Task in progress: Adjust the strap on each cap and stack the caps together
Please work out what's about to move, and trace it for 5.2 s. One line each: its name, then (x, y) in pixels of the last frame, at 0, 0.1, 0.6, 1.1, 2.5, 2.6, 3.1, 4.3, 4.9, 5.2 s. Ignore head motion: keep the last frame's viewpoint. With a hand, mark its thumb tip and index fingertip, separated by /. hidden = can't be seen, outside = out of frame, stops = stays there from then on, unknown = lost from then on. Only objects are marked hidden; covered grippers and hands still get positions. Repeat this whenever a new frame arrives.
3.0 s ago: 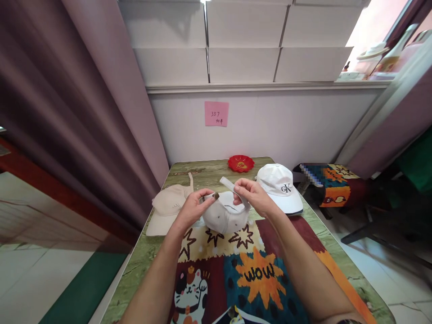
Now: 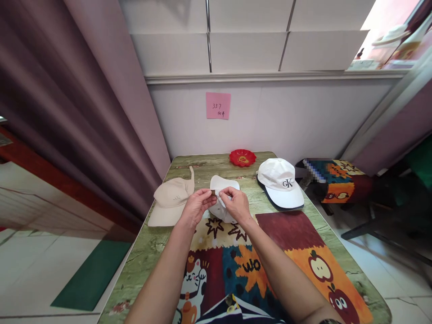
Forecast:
white cap with blue polo logo: (223, 198) (224, 198) (224, 199) (224, 200) (228, 201) (228, 202) (227, 202) (228, 205) stops
left hand: (213, 192)/(210, 192) (214, 192)/(211, 192) (216, 192)/(214, 193) (217, 194)/(214, 194) (222, 195)/(219, 195) (221, 194)/(218, 195) (221, 196)/(218, 196) (226, 200)/(224, 203) (225, 200)/(222, 200) (224, 206)/(223, 199)
right hand: (222, 193)/(220, 196) (222, 193)/(221, 196) (223, 193)/(222, 197) (225, 196)/(226, 198) (233, 191)/(229, 196) (238, 190)/(233, 196) (233, 200)/(233, 202) (229, 199)/(231, 203) (229, 197)/(231, 202) (229, 196)/(231, 201)

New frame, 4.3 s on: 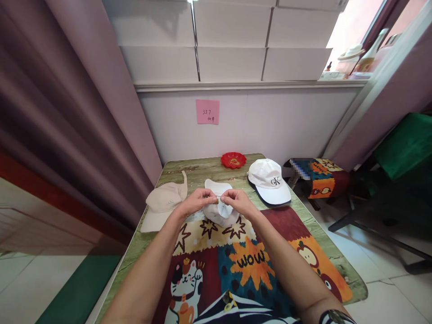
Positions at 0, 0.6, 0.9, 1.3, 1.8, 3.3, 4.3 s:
white cap with blue polo logo: (221, 204) (221, 206) (221, 206) (221, 206) (221, 206) (220, 208) (220, 217)
left hand: (218, 200)/(217, 203) (217, 199)/(215, 200) (217, 205)/(216, 199) (217, 203)/(217, 201) (216, 204)/(216, 203) (199, 214)/(201, 204) (174, 199)/(202, 186)
right hand: (221, 199)/(223, 202) (221, 196)/(223, 202) (221, 195)/(223, 201) (219, 199)/(221, 203) (218, 203)/(219, 204) (248, 212)/(236, 197) (253, 186)/(228, 183)

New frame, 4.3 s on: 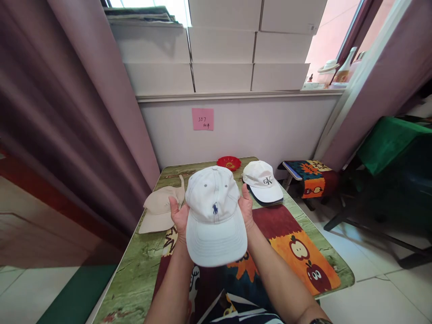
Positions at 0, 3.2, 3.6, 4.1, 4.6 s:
white cap with blue polo logo: (215, 212) (211, 214) (249, 146) (261, 174) (262, 172)
left hand: (172, 196)/(198, 185) (222, 220)/(222, 215) (231, 223)/(231, 221) stops
right hand: (244, 183)/(222, 181) (230, 223)/(228, 214) (269, 162)/(266, 156) (279, 187)/(279, 187) (277, 190)/(278, 188)

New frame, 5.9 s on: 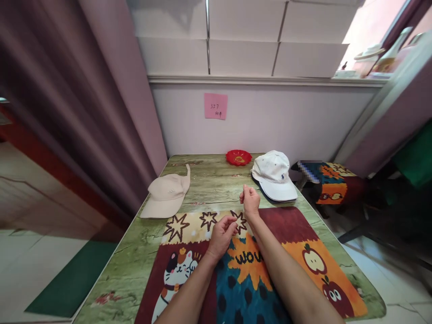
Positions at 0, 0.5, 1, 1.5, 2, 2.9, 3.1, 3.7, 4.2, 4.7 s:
beige Adidas cap: (165, 193) (170, 194) (192, 188) (220, 180) (230, 188) (241, 200) (239, 204) (239, 199) (241, 206) (239, 202)
left hand: (237, 223)/(238, 221) (174, 184)/(163, 178) unknown
right hand: (246, 186)/(245, 196) (236, 191)/(236, 198) (234, 192)/(234, 199) (237, 183)/(228, 185) (252, 183)/(250, 179) (264, 175)/(252, 177) (256, 178)/(251, 180) (247, 180)/(245, 185) (236, 185)/(236, 189) (241, 179)/(241, 185)

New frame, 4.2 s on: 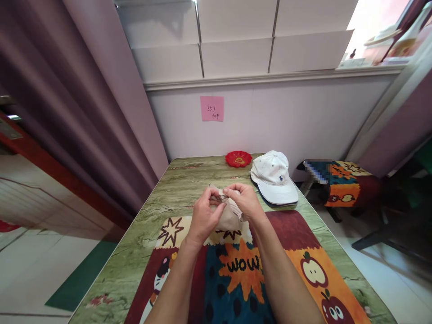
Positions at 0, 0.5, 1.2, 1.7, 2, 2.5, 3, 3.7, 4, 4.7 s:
left hand: (224, 202)/(220, 198) (216, 199)/(215, 193) (213, 197)/(210, 195) (212, 197)/(211, 194) (216, 197)/(217, 194) (217, 196)/(216, 195) (219, 198)/(216, 197) (220, 201)/(217, 199) (218, 201)/(215, 198) (210, 197)/(205, 195)
right hand: (224, 190)/(225, 194) (229, 184)/(230, 190) (224, 192)/(225, 194) (227, 191)/(229, 194) (227, 195)/(227, 198) (226, 199)/(226, 203) (224, 197)/(225, 198) (226, 200)/(226, 203) (230, 202)/(228, 205) (230, 214)/(232, 210)

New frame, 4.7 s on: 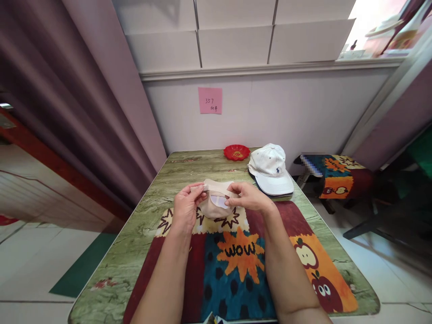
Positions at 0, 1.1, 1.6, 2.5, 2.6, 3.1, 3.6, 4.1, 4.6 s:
beige Adidas cap: (217, 200) (221, 199) (220, 199) (220, 198) (219, 197) (218, 210) (210, 208) (208, 199) (223, 201)
left hand: (207, 187)/(203, 185) (213, 195)/(211, 197) (208, 192)/(206, 198) (205, 195)/(203, 195) (204, 193)/(202, 195) (177, 202)/(187, 187) (181, 186)/(198, 180) (173, 183)/(192, 172) (190, 180)/(207, 170)
right hand: (227, 203)/(229, 199) (231, 193)/(230, 190) (235, 188)/(233, 189) (235, 198)/(236, 198) (236, 192)/(237, 193) (239, 169)/(234, 173) (233, 172)/(227, 170) (249, 172)/(223, 168) (269, 173)/(236, 164)

